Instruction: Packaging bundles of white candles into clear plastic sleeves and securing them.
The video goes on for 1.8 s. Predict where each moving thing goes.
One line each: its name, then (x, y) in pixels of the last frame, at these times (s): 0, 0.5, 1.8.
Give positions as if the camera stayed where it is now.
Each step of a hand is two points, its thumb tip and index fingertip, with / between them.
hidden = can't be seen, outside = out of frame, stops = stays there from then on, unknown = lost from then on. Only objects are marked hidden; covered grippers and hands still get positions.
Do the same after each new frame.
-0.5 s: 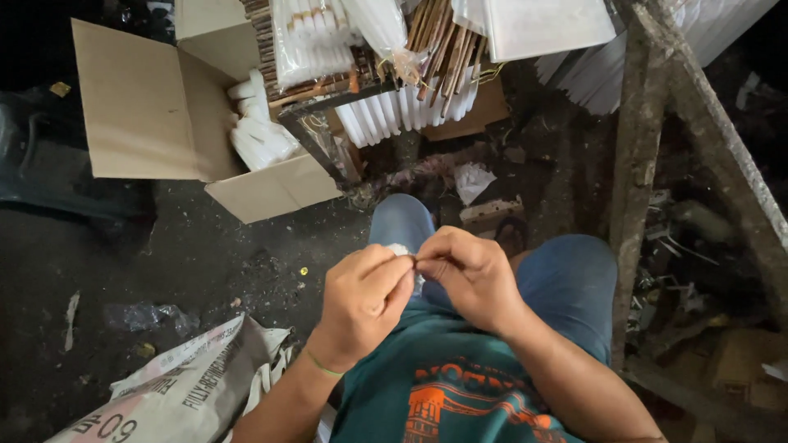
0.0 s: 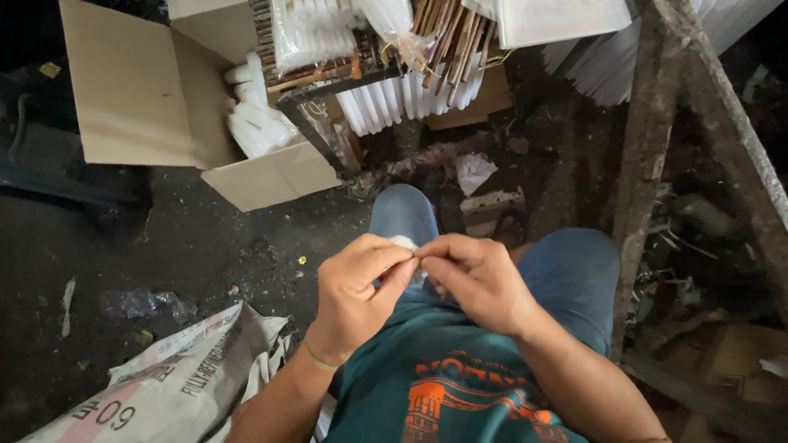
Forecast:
bundle of white candles in clear plastic sleeve: (410, 258) (407, 262) (391, 259)
left hand: (413, 257)/(415, 260) (415, 262)/(417, 260) (395, 303)/(389, 273)
right hand: (430, 260)/(418, 261) (421, 254)/(426, 272) (389, 239)/(401, 208)

